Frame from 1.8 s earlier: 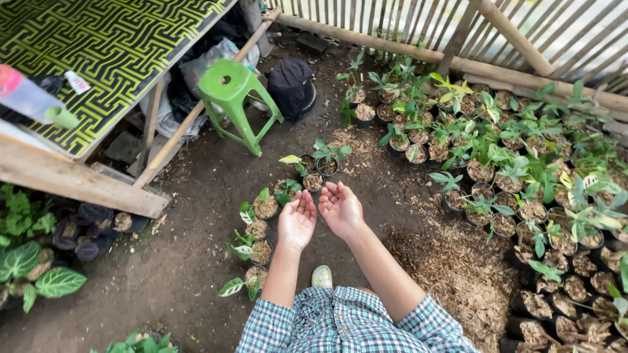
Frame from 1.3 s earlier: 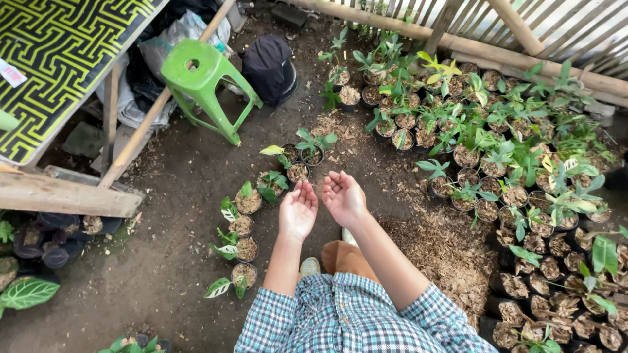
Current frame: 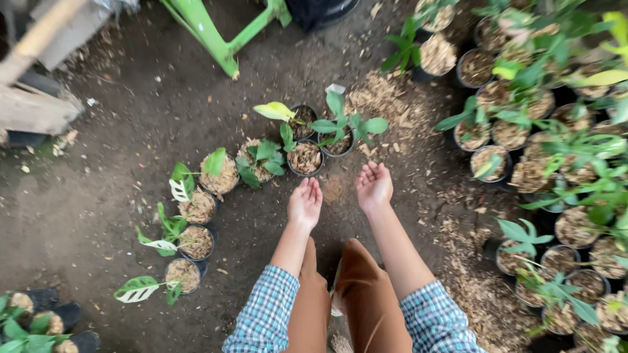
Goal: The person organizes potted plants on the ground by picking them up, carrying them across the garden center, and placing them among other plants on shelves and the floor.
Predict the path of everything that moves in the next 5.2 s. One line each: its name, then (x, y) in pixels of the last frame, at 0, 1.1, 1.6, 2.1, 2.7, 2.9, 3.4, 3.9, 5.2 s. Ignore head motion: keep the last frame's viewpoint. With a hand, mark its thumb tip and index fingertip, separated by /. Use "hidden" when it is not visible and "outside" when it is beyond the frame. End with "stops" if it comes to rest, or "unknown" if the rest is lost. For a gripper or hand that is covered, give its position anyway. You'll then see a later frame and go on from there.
black pot with wood chips and a small mottled-leaf plant: (305, 158) (306, 155) (306, 160) (302, 171) (303, 173) (302, 173) (298, 172) (296, 178) (287, 191)
black pot with a green lobed-leaf plant: (337, 139) (336, 137) (338, 148) (336, 156) stops
black pot with a yellow-leaf plant: (301, 122) (301, 122) (301, 122) (301, 122) (301, 122) (301, 122) (301, 122) (301, 123) (291, 168)
left hand: (305, 186)/(307, 178) (301, 172)/(301, 167) (306, 175)/(300, 165) (302, 186)/(296, 176) (303, 188)/(295, 178) (304, 189)/(294, 178) (303, 188)/(292, 178) (299, 194)/(289, 183) (290, 206)/(280, 198)
right hand: (382, 164)/(372, 164) (345, 149)/(349, 139) (349, 159)/(350, 150) (350, 160)/(358, 156) (310, 165)/(305, 163) (318, 157)/(311, 159) (310, 151)/(309, 145) (313, 120)/(315, 112) (307, 173)/(308, 157)

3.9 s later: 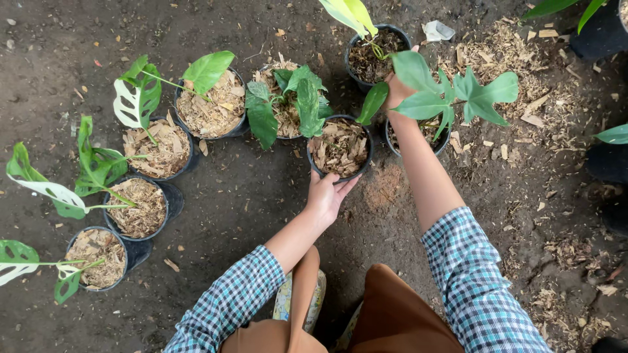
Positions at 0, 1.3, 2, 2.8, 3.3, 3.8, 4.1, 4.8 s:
black pot with wood chips and a small mottled-leaf plant: (339, 148) (317, 167) (316, 166) (313, 166) (316, 164) (326, 161) (340, 160) (351, 154)
black pot with a yellow-leaf plant: (379, 56) (352, 116) (353, 101) stops
left hand: (338, 176)/(323, 154) (316, 194)/(301, 175) (314, 190)/(298, 173) (312, 189)/(295, 173) (317, 190)/(302, 171) (325, 189)/(310, 166) (338, 187)/(323, 165) (344, 181)/(325, 161)
right hand: (399, 59)/(408, 45) (366, 144)/(379, 115) (367, 141)/(361, 144) (366, 146)/(359, 157) (363, 133)/(358, 135) (357, 123)/(350, 129) (407, 160)/(398, 168) (421, 160)/(419, 150)

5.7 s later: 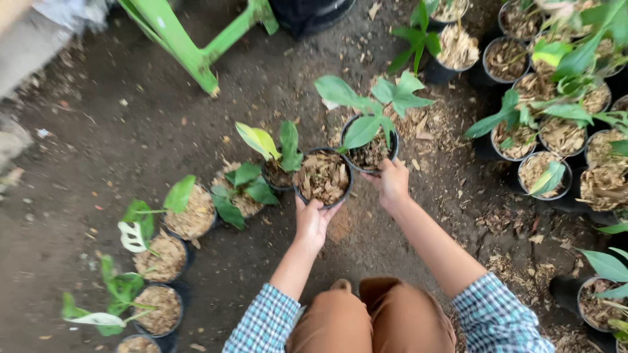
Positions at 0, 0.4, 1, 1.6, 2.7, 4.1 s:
black pot with wood chips and a small mottled-leaf plant: (322, 177) (291, 166) hidden hidden hidden hidden
black pot with a green lobed-leaf plant: (370, 143) (384, 124) hidden hidden hidden hidden
left hand: (323, 203)/(303, 182) (297, 204)/(270, 174) unknown
right hand: (382, 159)/(377, 153) (403, 155)/(392, 142) unknown

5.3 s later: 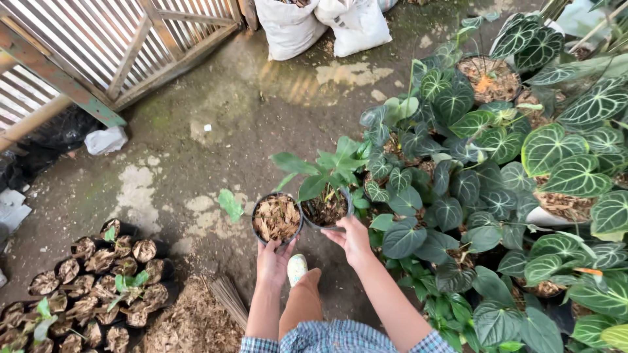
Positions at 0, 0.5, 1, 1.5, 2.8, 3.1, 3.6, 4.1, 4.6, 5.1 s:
black pot with wood chips and a small mottled-leaf plant: (277, 218) (246, 130) (265, 80) (276, 36) outside outside outside outside outside outside
black pot with a green lobed-leaf plant: (326, 205) (291, 121) (305, 69) (312, 23) outside outside outside outside outside outside
left hand: (277, 241)/(270, 226) (244, 147)/(239, 136) (264, 93)/(256, 86) (276, 49)/(269, 45) outside outside outside outside outside outside
right hand: (342, 215)/(339, 215) (302, 137)/(300, 133) (313, 79)/(313, 79) (321, 31)/(320, 32) outside outside outside outside outside outside

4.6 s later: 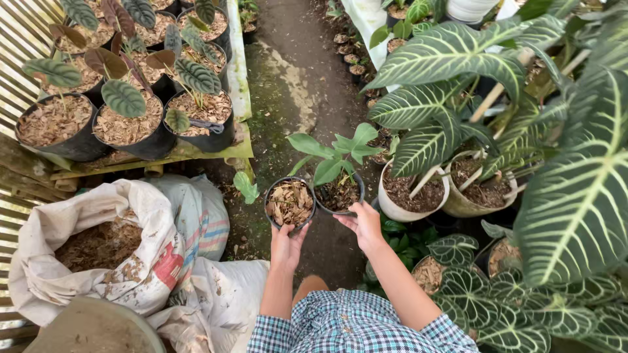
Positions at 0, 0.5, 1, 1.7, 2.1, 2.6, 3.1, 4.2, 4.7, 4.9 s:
black pot with wood chips and a small mottled-leaf plant: (290, 203) (276, 141) (271, 109) (297, 52) (292, 38) (290, 11) outside outside outside outside
black pot with a green lobed-leaf plant: (339, 190) (318, 130) (311, 98) (331, 39) (325, 27) (321, 3) outside outside outside outside
left hand: (291, 226)/(280, 209) (276, 159)/(268, 147) (267, 122)/(264, 117) (298, 64)/(290, 60) (292, 46)/(285, 42) (289, 19)/(283, 17) outside outside outside outside
right hand: (353, 207)/(348, 203) (330, 144)/(327, 142) (320, 110)/(317, 110) (340, 51)/(338, 51) (332, 33)/(330, 34) (328, 12)/(326, 13) outside outside outside outside/(391, 2)

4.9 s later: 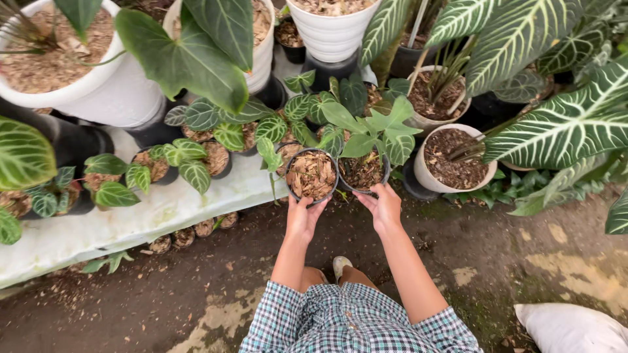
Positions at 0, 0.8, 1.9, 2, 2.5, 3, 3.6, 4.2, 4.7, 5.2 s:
black pot with wood chips and a small mottled-leaf plant: (312, 176) (295, 194) (330, 210) (326, 210) (306, 211) (292, 210) (295, 211) (299, 205) stops
black pot with a green lobed-leaf plant: (362, 169) (336, 204) (353, 219) (349, 217) (327, 211) (322, 199) stops
left hand: (311, 199)/(300, 180) (284, 211)/(284, 193) (322, 217)/(322, 206) (319, 217)/(318, 206) (300, 219)/(298, 209) (289, 220)/(286, 210) (292, 221)/(288, 212) (297, 216)/(292, 207) stops
right hand: (374, 188)/(369, 182) (341, 227)/(342, 218) (355, 232)/(355, 228) (352, 229)/(352, 226) (334, 220)/(335, 215) (328, 208)/(329, 203) (326, 206)/(329, 203) (308, 212)/(310, 204) (312, 212)/(313, 211) (309, 208)/(312, 201)

